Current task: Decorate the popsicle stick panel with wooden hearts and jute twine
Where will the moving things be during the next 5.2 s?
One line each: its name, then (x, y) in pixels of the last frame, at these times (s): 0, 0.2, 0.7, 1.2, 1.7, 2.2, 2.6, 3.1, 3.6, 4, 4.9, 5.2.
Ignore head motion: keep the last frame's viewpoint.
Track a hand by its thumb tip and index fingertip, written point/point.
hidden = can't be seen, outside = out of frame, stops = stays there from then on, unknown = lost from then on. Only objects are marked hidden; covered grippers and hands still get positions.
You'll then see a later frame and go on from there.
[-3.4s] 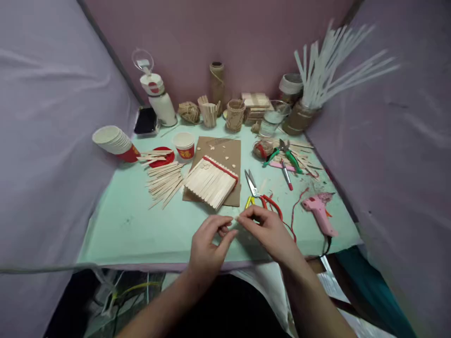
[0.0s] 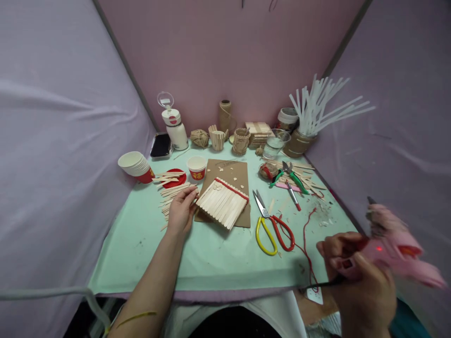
pink hot glue gun: (395, 252) (302, 236) (274, 218) (292, 230) (270, 226) (272, 225) (269, 225) (268, 227) (269, 230) (273, 231) (275, 223) (275, 221)
small wooden heart: hidden hidden hidden hidden (247, 236) (247, 235) (247, 238) (247, 239) (249, 239) (247, 239) (236, 228) (234, 222)
left hand: (200, 190)/(196, 188) (201, 193)/(197, 190) (202, 212)/(198, 210) (221, 229)/(222, 225) (245, 236)/(247, 235) (243, 239)/(246, 230) (245, 240)/(248, 233) (244, 240)/(249, 237) (247, 242)/(250, 239) (244, 243)/(247, 239) (233, 231)/(233, 227) (231, 223)/(232, 221)
right hand: (337, 244)/(330, 241) (279, 241)/(278, 235) (263, 227)/(260, 225) (268, 235)/(267, 230) (248, 235)/(251, 239) (250, 233)/(253, 235) (248, 232)/(252, 234) (249, 234)/(252, 235) (251, 235)/(254, 233) (254, 235)/(254, 232) unknown

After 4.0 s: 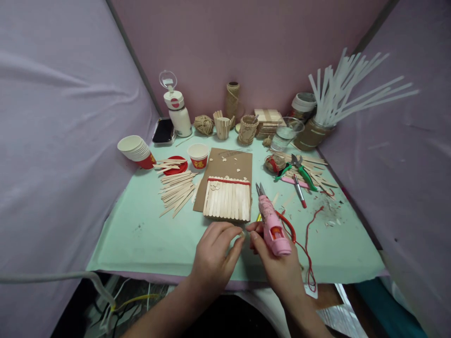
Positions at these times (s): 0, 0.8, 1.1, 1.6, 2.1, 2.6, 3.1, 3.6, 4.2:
pink hot glue gun: (273, 228) (275, 220) stops
small wooden heart: (244, 234) (232, 222) (231, 215) (231, 209) (232, 203) (233, 205) (234, 204) (235, 212) (243, 222)
left hand: (240, 237)/(243, 233) (229, 224)/(230, 221) (229, 216)/(230, 214) (229, 210)/(229, 209) (230, 205)/(229, 203) (232, 207)/(232, 205) (233, 206)/(232, 205) (235, 212)/(234, 211) (243, 223)/(243, 222)

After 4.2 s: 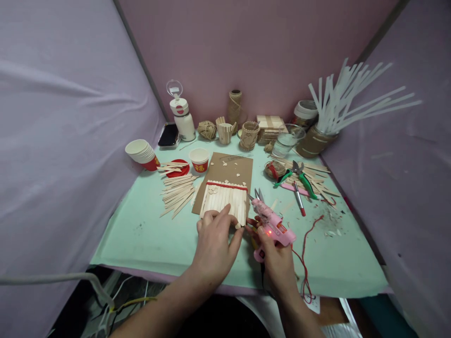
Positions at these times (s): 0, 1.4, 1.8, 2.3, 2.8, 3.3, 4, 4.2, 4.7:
small wooden heart: (238, 226) (225, 218) (224, 215) (232, 222) (238, 222) (241, 215) (240, 213) (238, 213) (224, 203)
left hand: (238, 228)/(238, 227) (223, 220)/(223, 218) (223, 216)/(222, 214) (231, 223)/(230, 223) (238, 225)/(238, 224) (241, 217)/(240, 217) (240, 216)/(240, 215) (238, 214)/(238, 212) (226, 204)/(223, 200)

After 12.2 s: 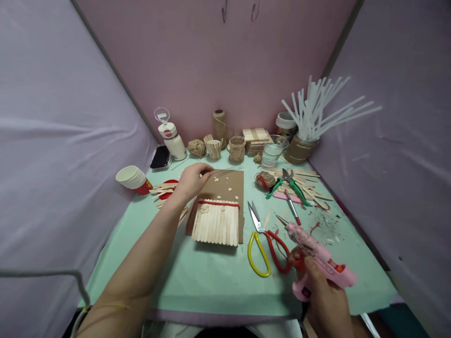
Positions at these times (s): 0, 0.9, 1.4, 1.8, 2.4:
pink hot glue gun: (319, 255) (319, 255) (314, 255) (277, 253) (261, 252)
small wooden heart: hidden hidden hidden (233, 250) (229, 258)
right hand: (301, 253)/(297, 261) (302, 250)/(297, 260) (298, 253)/(295, 266) (251, 260)/(254, 252) (235, 255)/(240, 258)

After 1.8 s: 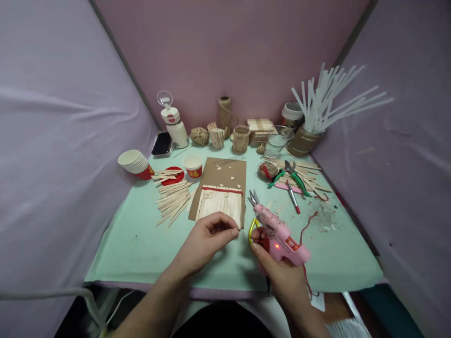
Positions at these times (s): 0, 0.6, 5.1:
pink hot glue gun: (279, 235) (264, 233) hidden
small wooden heart: (238, 230) (233, 238) hidden
left hand: (238, 231)/(236, 230) (231, 240)/(235, 232) (222, 195)/(224, 199)
right hand: (255, 240)/(257, 234) (238, 236)/(243, 239) unknown

